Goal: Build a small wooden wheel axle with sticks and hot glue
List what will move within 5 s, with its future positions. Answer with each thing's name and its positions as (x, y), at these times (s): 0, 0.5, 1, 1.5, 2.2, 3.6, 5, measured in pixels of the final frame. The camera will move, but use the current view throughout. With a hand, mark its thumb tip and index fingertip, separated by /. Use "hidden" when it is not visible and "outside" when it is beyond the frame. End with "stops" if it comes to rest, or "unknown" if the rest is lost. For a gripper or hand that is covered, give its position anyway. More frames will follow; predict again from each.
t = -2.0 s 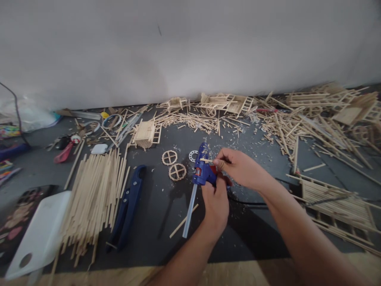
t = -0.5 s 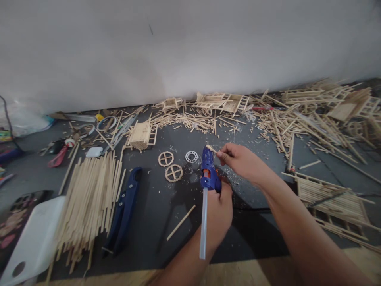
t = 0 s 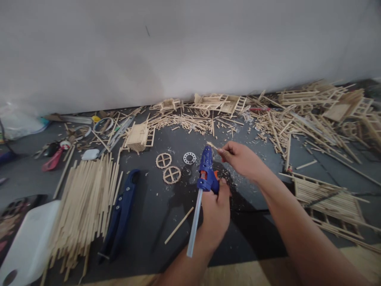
blue hot glue gun: (207, 172) (202, 170) (201, 168) (201, 168) (201, 168) (199, 167) (203, 166)
short wooden stick: (213, 146) (225, 140) (214, 154) (210, 163) (207, 163) (208, 153) (221, 140)
left hand: (223, 179)/(225, 189) (219, 176)/(224, 186) (221, 173)/(222, 178) (222, 174)/(221, 173) (223, 176)/(222, 182) (222, 175)/(216, 174) (227, 176)/(221, 186)
right hand: (219, 150)/(224, 159) (229, 143)/(231, 152) (220, 158)/(220, 161) (216, 163)/(218, 165) (214, 164)/(217, 168) (214, 154)/(217, 159) (225, 145)/(226, 149)

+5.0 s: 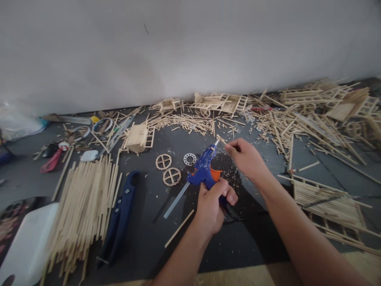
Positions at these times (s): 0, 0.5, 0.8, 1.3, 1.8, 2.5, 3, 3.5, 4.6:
short wooden stick: (222, 141) (221, 139) (217, 143) (210, 150) (214, 143) hidden hidden hidden hidden
left hand: (229, 179)/(222, 189) (228, 177)/(221, 185) (229, 178)/(223, 186) (226, 177)/(224, 180) (225, 177)/(222, 182) (221, 175)/(219, 183) (221, 176)/(217, 182) (222, 177)/(219, 182) (226, 181)/(222, 189)
right hand: (226, 146)/(227, 150) (227, 143)/(229, 150) (222, 147)/(224, 151) (217, 154)/(219, 154) (220, 149)/(222, 148) (241, 137)/(242, 136) (220, 141)/(221, 138) (215, 133)/(217, 134) (233, 141)/(230, 139)

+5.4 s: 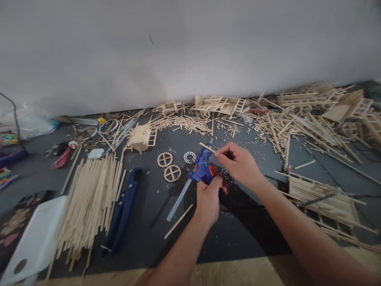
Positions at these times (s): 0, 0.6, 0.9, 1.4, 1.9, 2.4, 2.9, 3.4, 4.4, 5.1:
short wooden stick: (208, 148) (230, 134) (215, 157) (205, 161) (206, 156) (211, 154) (202, 163) (201, 163) (205, 154) (206, 153)
right hand: (216, 155)/(218, 158) (232, 140)/(232, 139) (223, 157)/(221, 158) (217, 162)/(219, 165) (216, 157)/(220, 159) (222, 148)/(226, 151) (214, 164)/(216, 165) (209, 164)/(213, 167) (211, 159)/(215, 163) (211, 158)/(215, 162)

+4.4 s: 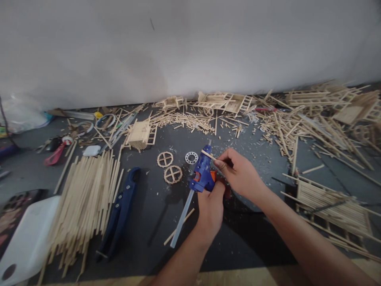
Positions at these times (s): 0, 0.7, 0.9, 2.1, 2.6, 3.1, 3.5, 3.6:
blue hot glue gun: (203, 172) (204, 171) (205, 171) (217, 174) (220, 175) stops
short wooden stick: (210, 156) (210, 154) (213, 151) (225, 142) (224, 145) (222, 150) stops
left hand: (223, 180)/(224, 188) (222, 181)/(223, 187) (223, 182)/(223, 189) (229, 183)/(227, 183) (228, 184)/(226, 188) (233, 183)/(225, 189) stops
right hand: (216, 162)/(220, 166) (216, 161)/(219, 165) (218, 158)/(222, 163) (234, 148)/(234, 151) (234, 149)/(235, 155) (234, 153)/(235, 161) stops

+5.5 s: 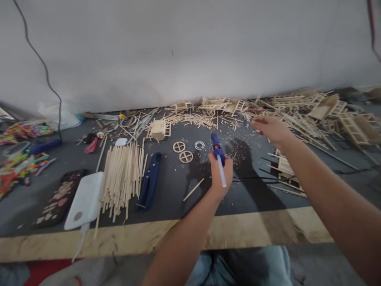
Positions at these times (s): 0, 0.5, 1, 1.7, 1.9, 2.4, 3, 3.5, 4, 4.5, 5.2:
blue hot glue gun: (217, 149) (247, 152) (251, 149) (241, 140) (245, 137) (233, 145) (243, 144) (238, 150) (239, 149) (244, 148) (233, 159)
wooden four-spoke wheel: (179, 147) (179, 147) (179, 147) (179, 147) (179, 147) (180, 146) (191, 146) (217, 163) (218, 160) (219, 162) (196, 150)
left hand: (229, 157)/(222, 155) (256, 170)/(244, 156) (234, 176)/(239, 165) (182, 183)/(185, 175) (182, 180)/(183, 175) (181, 147)/(176, 138) (194, 146)/(193, 140) (214, 160)/(214, 157) (211, 163)/(214, 159) (210, 171)/(221, 166) (196, 155)/(195, 154)
right hand: (250, 123)/(251, 125) (238, 172)/(237, 164) (240, 158)/(238, 154) (234, 149)/(233, 149) (237, 148)/(235, 146) (226, 156)/(223, 155) (229, 154)/(230, 151) (224, 159)/(225, 157) (226, 158)/(227, 156) (229, 160)/(232, 155) (220, 165)/(222, 169)

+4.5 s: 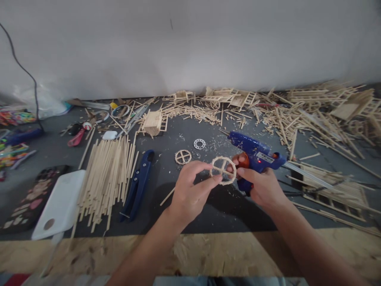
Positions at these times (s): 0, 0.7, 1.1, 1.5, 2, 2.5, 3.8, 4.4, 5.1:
blue hot glue gun: (257, 155) (239, 166) (235, 168) (234, 168) (234, 168) (233, 168) (243, 157) (232, 168) (231, 168)
wooden four-spoke wheel: (223, 170) (194, 153) (197, 153) (197, 153) (197, 153) (196, 152) (203, 176) stops
long wooden axle stick: (169, 195) (169, 195) (169, 195) (169, 195) (169, 195) (169, 195) (172, 193) (182, 186) (181, 186)
left hand: (210, 181)/(226, 178) (194, 159)/(193, 157) (197, 160)/(195, 158) (197, 160)/(195, 158) (197, 160)/(195, 158) (196, 159)/(194, 157) (171, 193)/(176, 194) (184, 183)/(189, 179) (184, 184)/(189, 178)
right hand: (236, 169)/(240, 161) (223, 172)/(225, 177) (220, 175)/(226, 185) (221, 175)/(226, 185) (222, 176)/(226, 184) (222, 176)/(225, 183) (231, 164)/(232, 168) (224, 180)/(228, 183) (226, 182)/(231, 185)

